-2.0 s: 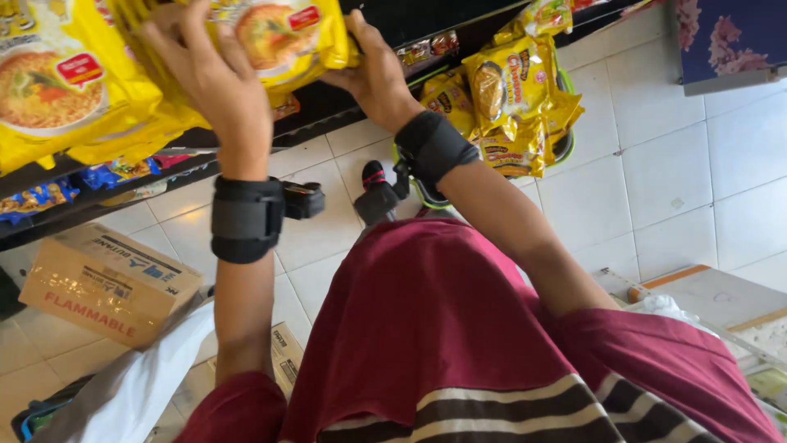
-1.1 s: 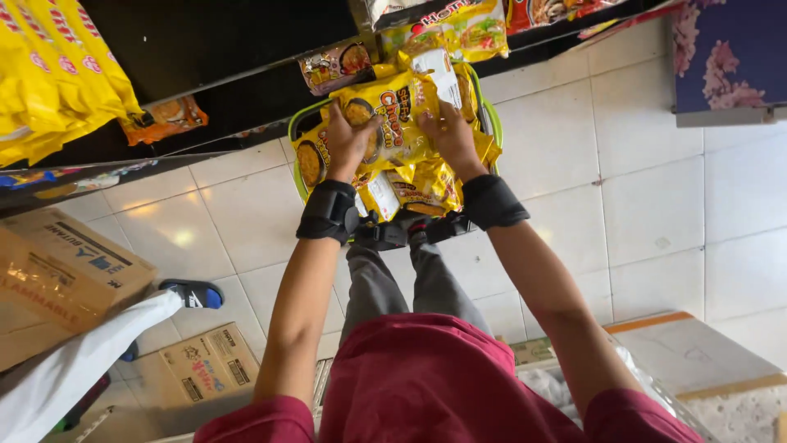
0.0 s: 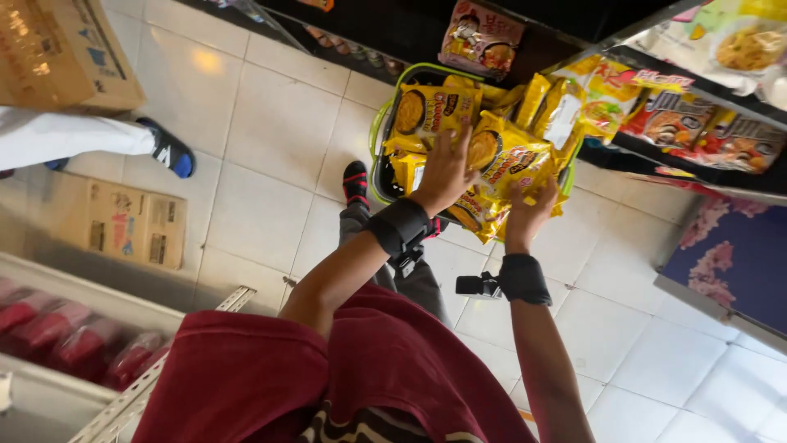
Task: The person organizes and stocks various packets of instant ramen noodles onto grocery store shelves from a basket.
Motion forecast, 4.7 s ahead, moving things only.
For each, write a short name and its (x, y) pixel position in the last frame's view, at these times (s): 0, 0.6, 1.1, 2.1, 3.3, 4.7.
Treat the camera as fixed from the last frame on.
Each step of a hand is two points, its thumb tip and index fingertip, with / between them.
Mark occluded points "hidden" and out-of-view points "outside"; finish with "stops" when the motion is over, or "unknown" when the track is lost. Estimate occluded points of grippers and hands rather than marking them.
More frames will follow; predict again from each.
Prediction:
stack of yellow cheese ramen packets: outside outside outside (406, 8) (770, 67) (713, 202)
yellow and brown cheese noodle packet: (507, 160) (518, 208) stops
left hand: (475, 170)/(467, 119) (309, 61)/(290, 12) outside (419, 127)/(429, 39) (773, 128)/outside (185, 2)/outside
right hand: (513, 182)/(549, 173) (460, 97)/(470, 78) (410, 12)/(409, 1) (462, 82)/(450, 42) (757, 168)/(786, 161) (290, 49)/(283, 58)

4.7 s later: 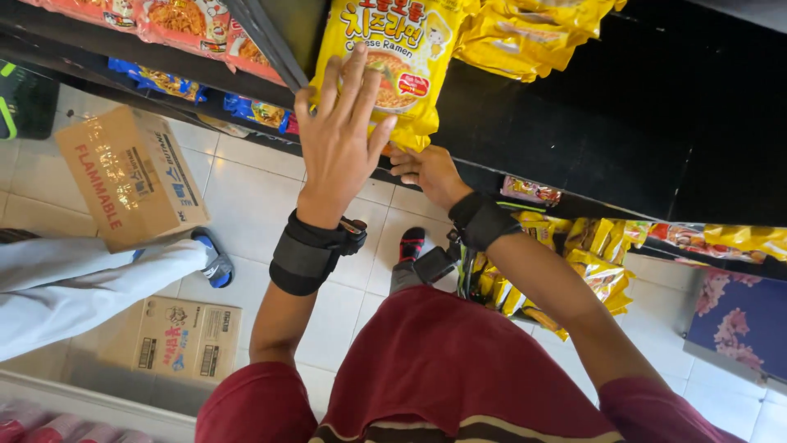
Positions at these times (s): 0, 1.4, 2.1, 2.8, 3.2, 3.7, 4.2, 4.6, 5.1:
stack of yellow cheese ramen packets: (381, 62) (498, 250) outside outside outside outside outside stops
bunch of yellow ramen packets: (529, 31) (529, 31) (529, 31) (529, 31) (529, 31) (529, 31) (529, 31) (529, 31) (516, 87)
left hand: (392, 115)/(374, 69) (572, 317)/(571, 279) outside outside outside outside outside (606, 230)/(624, 206) (543, 60)/(563, 37)
right hand: (405, 146)/(392, 154) (552, 291)/(528, 267) outside outside outside outside outside (684, 318)/(680, 309) (537, 126)/(552, 102)

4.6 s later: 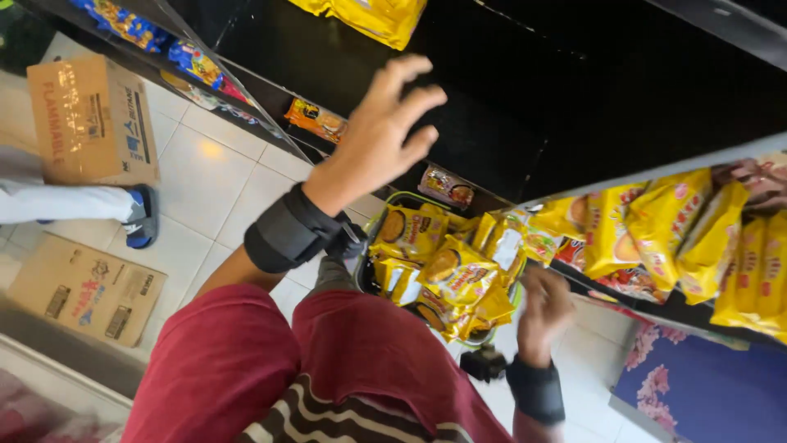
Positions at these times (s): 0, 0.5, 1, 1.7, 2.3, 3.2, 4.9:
bunch of yellow ramen packets: (375, 17) (415, 15) (426, 13) (425, 17) (543, 103) (579, 62) (426, 72)
left hand: (433, 134)/(442, 96) outside outside outside (577, 48)/(576, 28) (725, 126)/(721, 115) unknown
right hand: (538, 279)/(537, 270) (435, 74)/(456, 57) (454, 70)/(459, 64) (453, 61)/(455, 64) (559, 132)/(556, 133) (609, 163)/(602, 150) outside

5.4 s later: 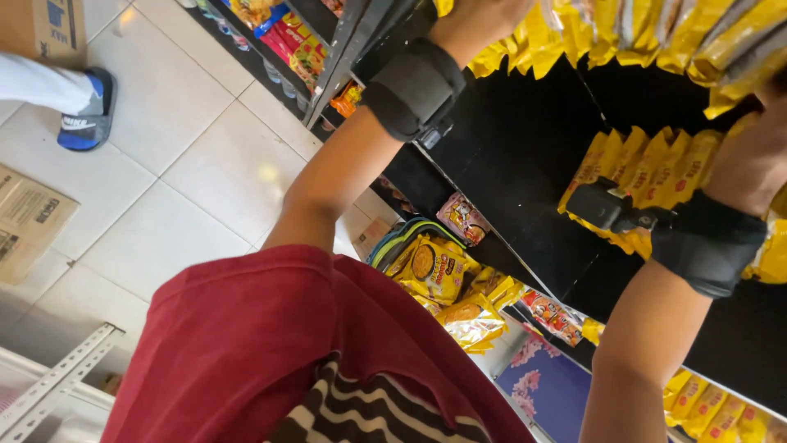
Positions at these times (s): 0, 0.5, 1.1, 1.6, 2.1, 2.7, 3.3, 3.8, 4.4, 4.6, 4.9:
large batch of yellow ramen packets: (615, 31) (612, 70) (606, 87) (590, 100) (575, 91) (557, 82) (545, 93) (471, 75) (518, 65) (538, 61) (513, 50)
right hand: outside/(765, 63) outside/(770, 77) (721, 177)/(709, 135) (693, 186)/(689, 153) (664, 173)/(690, 152) (625, 167)/(662, 148) (614, 166)/(637, 150) (589, 173)/(615, 165) (590, 175)/(597, 168) (607, 199)/(614, 190) (662, 270)/(679, 267)

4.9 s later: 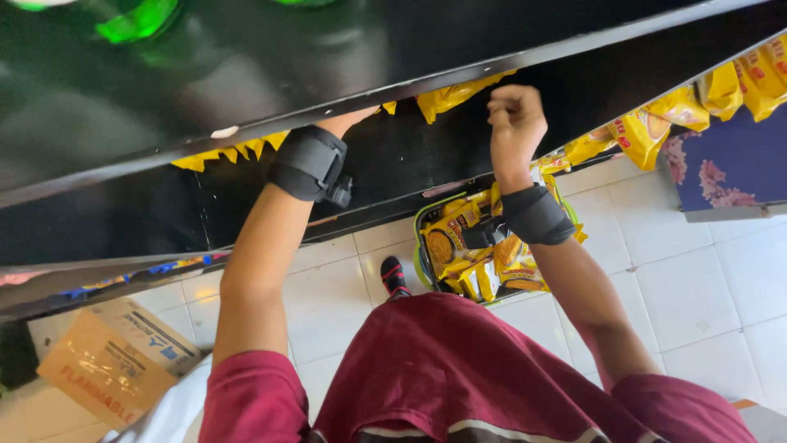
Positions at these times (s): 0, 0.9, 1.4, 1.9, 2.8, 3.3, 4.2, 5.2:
large batch of yellow ramen packets: (246, 150) (262, 116) (241, 116) (227, 111) (213, 126) (204, 147) (190, 140) (196, 132)
handful of yellow ramen packets: hidden hidden hidden (516, 31) (678, 93) (628, 98) stops
left hand: (385, 84)/(375, 54) (393, 75)/(405, 39) (378, 92)/(389, 33) (374, 93)/(383, 40) (359, 111)/(356, 56) (352, 117)/(353, 67) (348, 116)/(352, 59) (350, 120)/(354, 58)
right hand: (499, 108)/(501, 93) (492, 18)/outside outside (509, 62)/(535, 17) (643, 128)/(704, 87) (558, 159)/(594, 107) (409, 56)/(417, 39) (430, 105)/(434, 90)

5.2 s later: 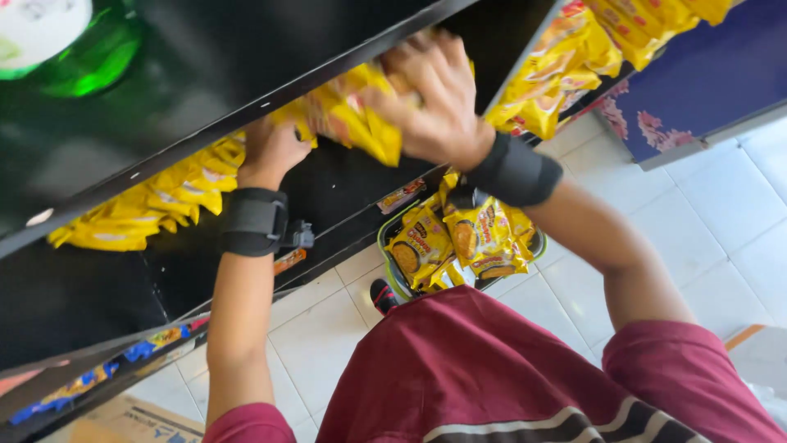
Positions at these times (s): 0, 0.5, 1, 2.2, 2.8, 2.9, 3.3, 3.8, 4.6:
large batch of yellow ramen packets: (160, 197) (171, 193) (168, 205) (178, 219) (177, 196) (172, 197) (189, 197) (188, 202) (218, 223)
bunch of yellow ramen packets: (376, 77) (376, 77) (376, 77) (376, 77) (370, 86) (371, 84) (392, 80) (405, 81) (385, 125)
handful of yellow ramen packets: (363, 108) (756, 142) outside (631, 5) stops
left hand: (309, 145)/(296, 84) (305, 143)/(296, 78) (303, 153)/(282, 92) (307, 136)/(303, 84) (315, 125)/(303, 84) (319, 122)/(304, 86) (325, 121)/(311, 95) (320, 123)/(311, 92) (333, 108)/(311, 87)
right hand: (372, 106)/(370, 90) (641, 171)/(745, 146) (588, 16)/outside (682, 78)/(678, 77) (372, 113)/(361, 121) (362, 112)/(353, 120) (371, 88)/(360, 86) (368, 83)/(351, 86) (386, 63)/(393, 39)

